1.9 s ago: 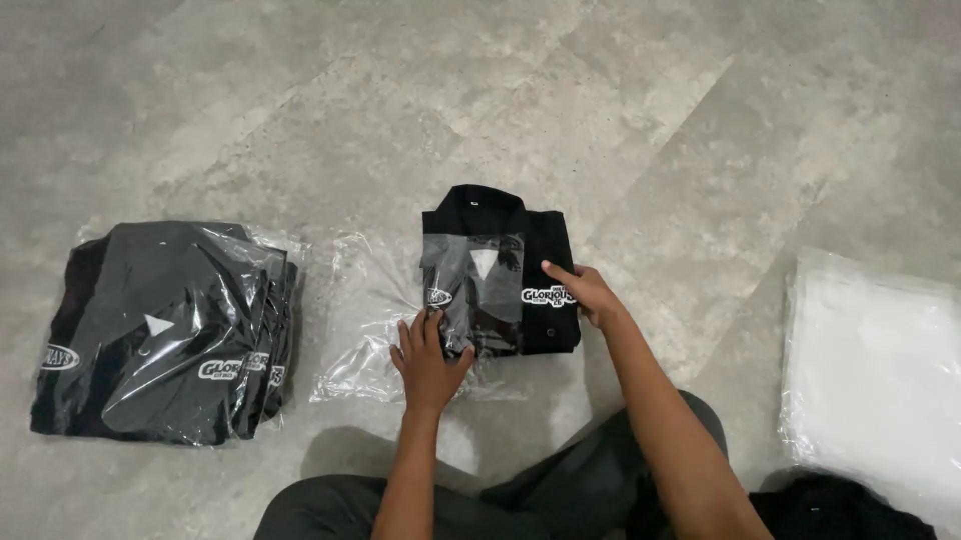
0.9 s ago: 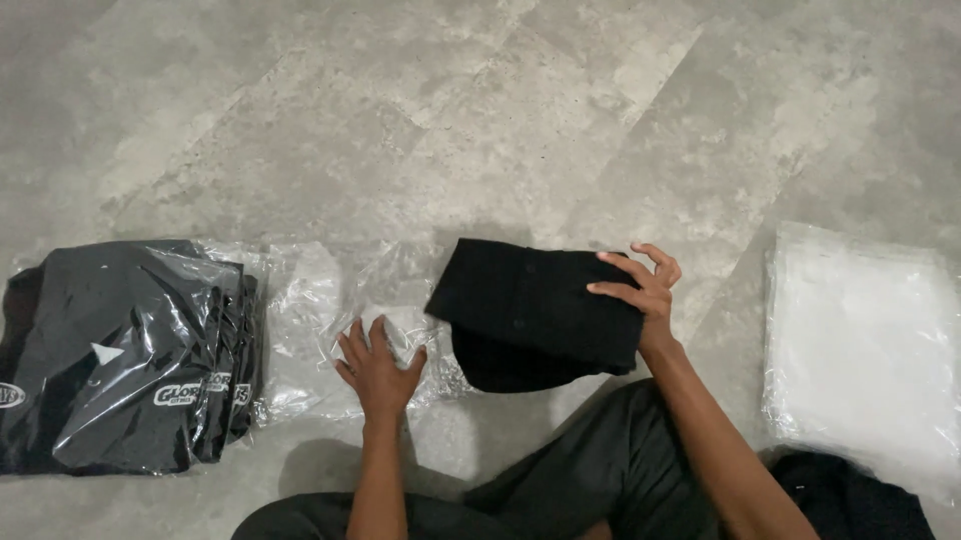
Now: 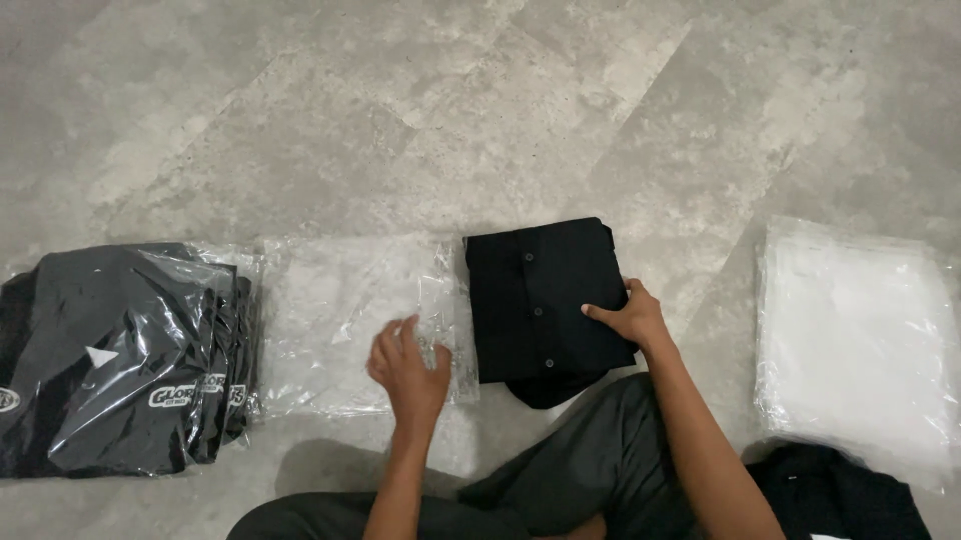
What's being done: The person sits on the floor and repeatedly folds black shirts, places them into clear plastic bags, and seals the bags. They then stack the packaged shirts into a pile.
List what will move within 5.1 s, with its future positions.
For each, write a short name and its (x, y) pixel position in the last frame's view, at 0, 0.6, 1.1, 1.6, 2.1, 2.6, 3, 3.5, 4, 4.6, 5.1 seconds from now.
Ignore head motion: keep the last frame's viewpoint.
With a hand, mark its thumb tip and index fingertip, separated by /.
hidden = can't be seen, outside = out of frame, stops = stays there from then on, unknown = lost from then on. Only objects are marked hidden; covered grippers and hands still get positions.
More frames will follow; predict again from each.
folded black shirt: (548, 307) (558, 309) (573, 304) (581, 294) (583, 301) (585, 299) (585, 303) (565, 309) (506, 356) (495, 371) (483, 369)
clear plastic bag: (365, 324) (365, 324) (365, 324) (365, 324) (365, 324) (401, 269) (409, 276) (403, 273) (379, 286) (362, 286) (369, 281)
left hand: (438, 351)/(416, 319) (522, 345)/(490, 343) (544, 339)/(522, 308) (592, 352)/(577, 312) (556, 341)/(547, 333) (449, 339)/(435, 313) (442, 346)/(433, 342) (435, 330)/(431, 333) (408, 317)/(411, 315) (428, 327)/(418, 316) (430, 328)/(433, 322)
right hand: (584, 307)/(623, 285) (599, 313)/(602, 300) (616, 308)/(621, 281) (540, 313)/(605, 277) (572, 332)/(616, 280) (571, 317)/(624, 273) (570, 314)/(620, 275) (559, 325)/(600, 272) (527, 391)/(539, 323) (488, 394)/(519, 326) (473, 389)/(500, 323)

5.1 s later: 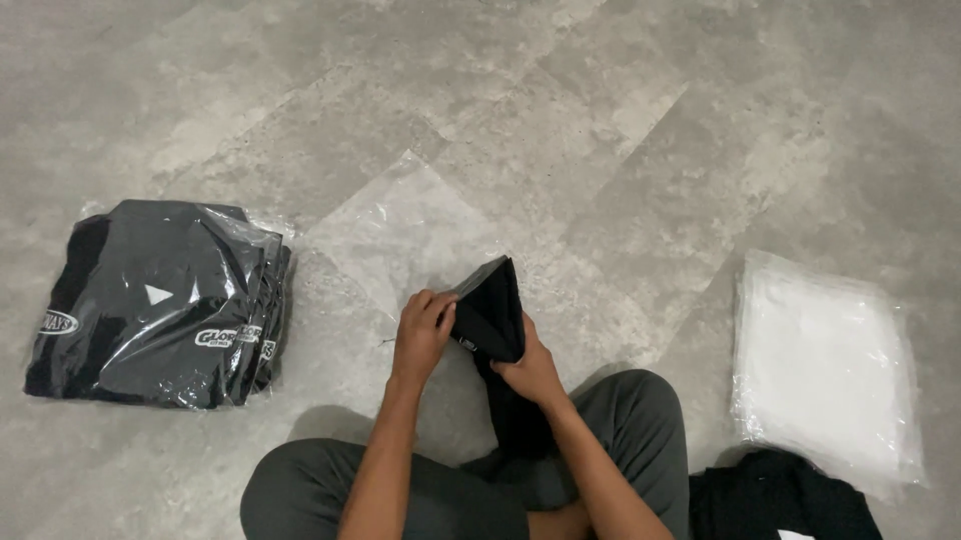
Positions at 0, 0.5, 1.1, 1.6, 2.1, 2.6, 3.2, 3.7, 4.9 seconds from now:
folded black shirt: (499, 342) (479, 320) (471, 317) (498, 341) (483, 344) (489, 341) (488, 323) (471, 296) (460, 257)
clear plastic bag: (413, 247) (403, 242) (403, 250) (446, 255) (434, 256) (460, 252) (466, 246) (463, 254) (459, 259)
left hand: (454, 302)/(457, 298) (458, 314)/(462, 306) (466, 325)/(432, 325) (473, 345)/(467, 339) (454, 346)/(445, 338) (461, 350)/(461, 345) (460, 336)/(445, 336) (449, 338)/(454, 343) (475, 350)/(466, 344)
right hand: (490, 357)/(516, 304) (472, 337)/(499, 284) (468, 329)/(492, 279) (488, 347)/(528, 311) (482, 357)/(516, 322) (485, 353)/(517, 318) (488, 331)/(512, 316) (463, 299)/(486, 287) (492, 259)/(497, 232)

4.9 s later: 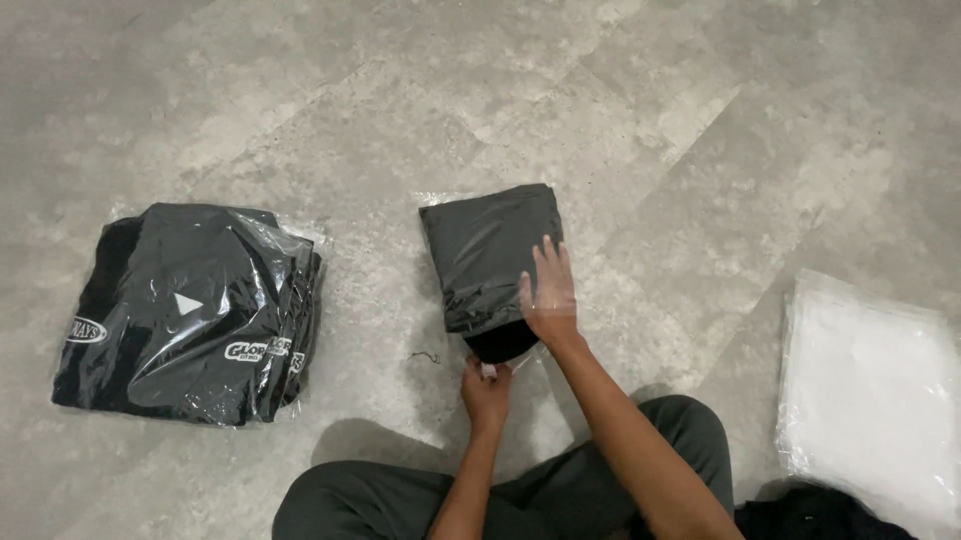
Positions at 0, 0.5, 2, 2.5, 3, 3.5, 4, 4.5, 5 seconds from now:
left hand: (504, 364)/(494, 357) (497, 366)/(485, 355) (503, 362)/(495, 363) (438, 362)/(432, 361) (436, 370)/(435, 365) (429, 378)/(429, 372) (435, 383)/(428, 377) (439, 378)/(452, 349) (442, 371)/(450, 361)
right hand: (527, 272)/(534, 244) (472, 323)/(511, 271) (466, 305)/(479, 261) (538, 353)/(543, 312) (581, 344)/(585, 343) (585, 350)/(580, 351) (593, 354)/(583, 356) (577, 360)/(576, 359) (580, 364)/(586, 366)

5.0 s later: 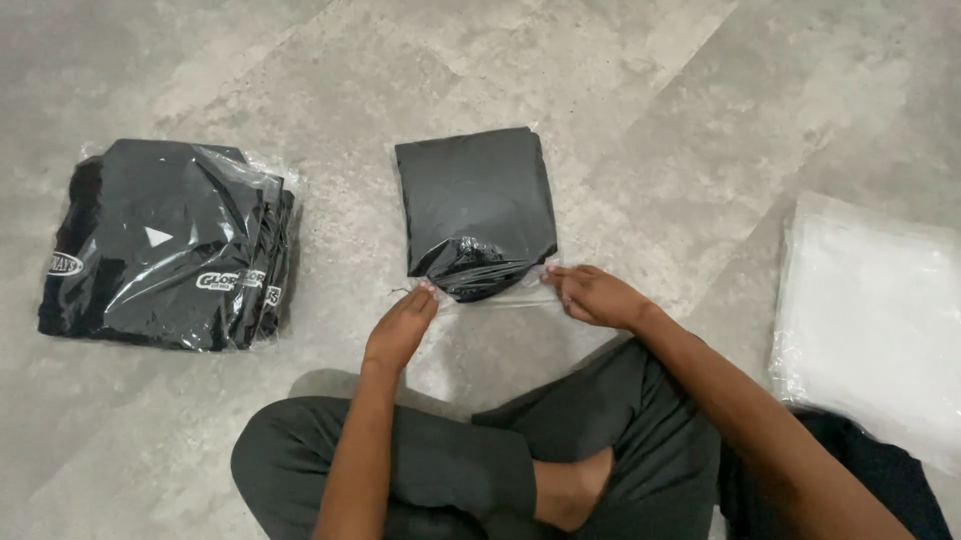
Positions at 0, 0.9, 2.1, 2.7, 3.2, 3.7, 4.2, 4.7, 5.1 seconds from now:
left hand: (426, 316)/(433, 306) (446, 328)/(447, 323) (431, 298)/(425, 299) (424, 299)/(402, 307) (422, 301)/(404, 306) (417, 295)/(403, 304) (447, 268)/(423, 246) (490, 286)/(479, 219) (489, 279)/(478, 219)
right hand: (561, 299)/(568, 301) (565, 311)/(575, 311) (558, 272)/(560, 271) (558, 274)/(573, 266) (560, 269)/(571, 267) (565, 268)/(569, 266) (532, 262)/(538, 235) (490, 279)/(477, 231) (489, 277)/(474, 234)

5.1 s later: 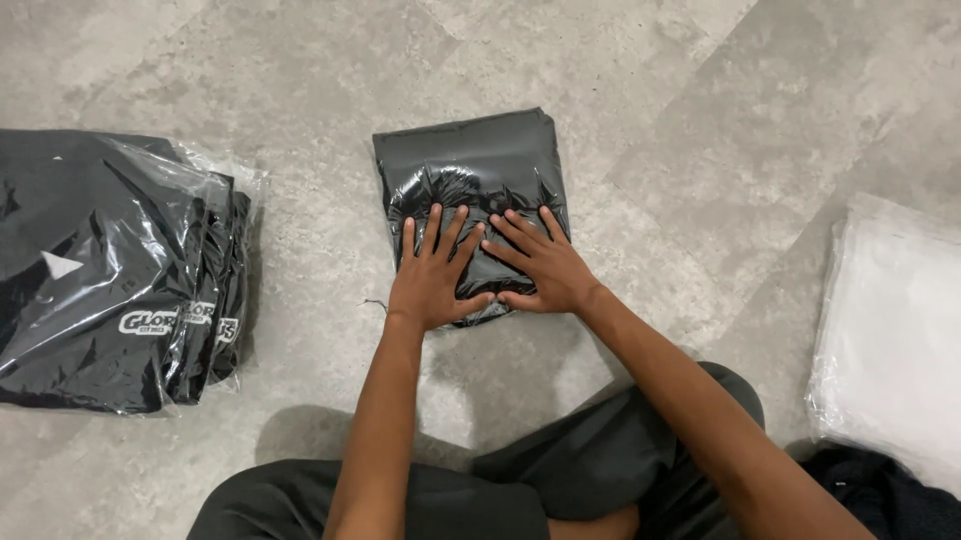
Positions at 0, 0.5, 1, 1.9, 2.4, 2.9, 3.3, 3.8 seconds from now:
folded black shirt: (471, 213) (472, 212) (472, 214) (474, 212) (476, 207) (495, 235) (510, 271) (509, 257)
clear plastic bag: (471, 214) (472, 214) (472, 216) (475, 216) (477, 212) (495, 235) (510, 269) (509, 252)
left hand: (496, 296)/(483, 224) (495, 295)/(485, 225) (495, 296)/(485, 224) (497, 280)/(505, 274) (523, 307)/(536, 308) (535, 272)/(533, 275) (513, 249)/(506, 230) (435, 221)/(448, 184)
right hand: (496, 294)/(479, 244) (496, 293)/(477, 245) (496, 294)/(479, 246) (547, 177)/(563, 147) (516, 164)/(526, 149) (575, 259)/(557, 258) (599, 316)/(585, 317) (598, 314)/(579, 309)

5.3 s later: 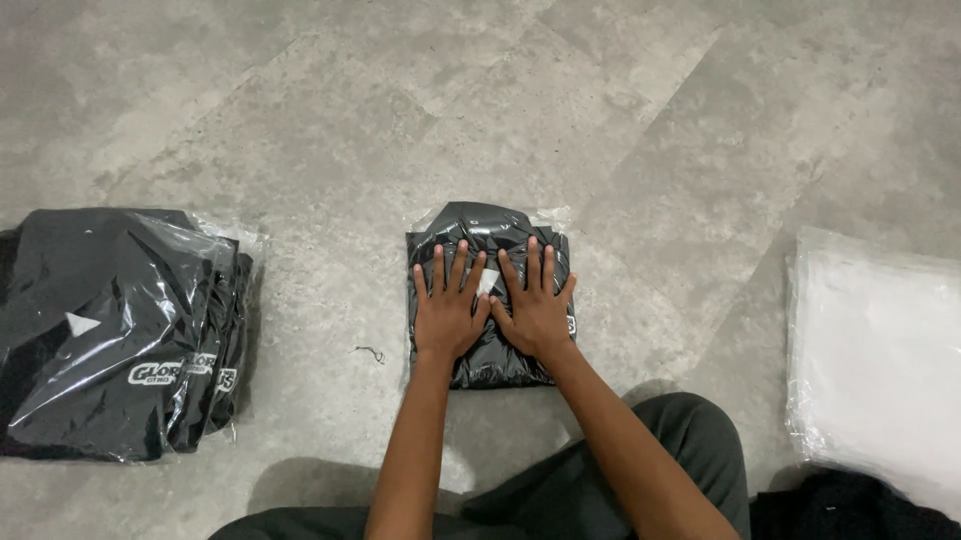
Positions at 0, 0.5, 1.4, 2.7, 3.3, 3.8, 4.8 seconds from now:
folded black shirt: (490, 300) (491, 300) (467, 335) outside (147, 520) outside hidden
clear plastic bag: (490, 295) (491, 297) (468, 331) outside (146, 516) outside hidden
left hand: (486, 293)/(485, 253) (487, 294)/(484, 254) (391, 316)/(379, 317) outside (38, 531)/(33, 539) outside (804, 521)/(829, 467)
right hand: (492, 297)/(500, 251) (492, 299)/(500, 253) (525, 307)/(540, 308) outside/(213, 489) (207, 481)/(243, 456) (157, 513)/(181, 464) (854, 493)/(900, 455)

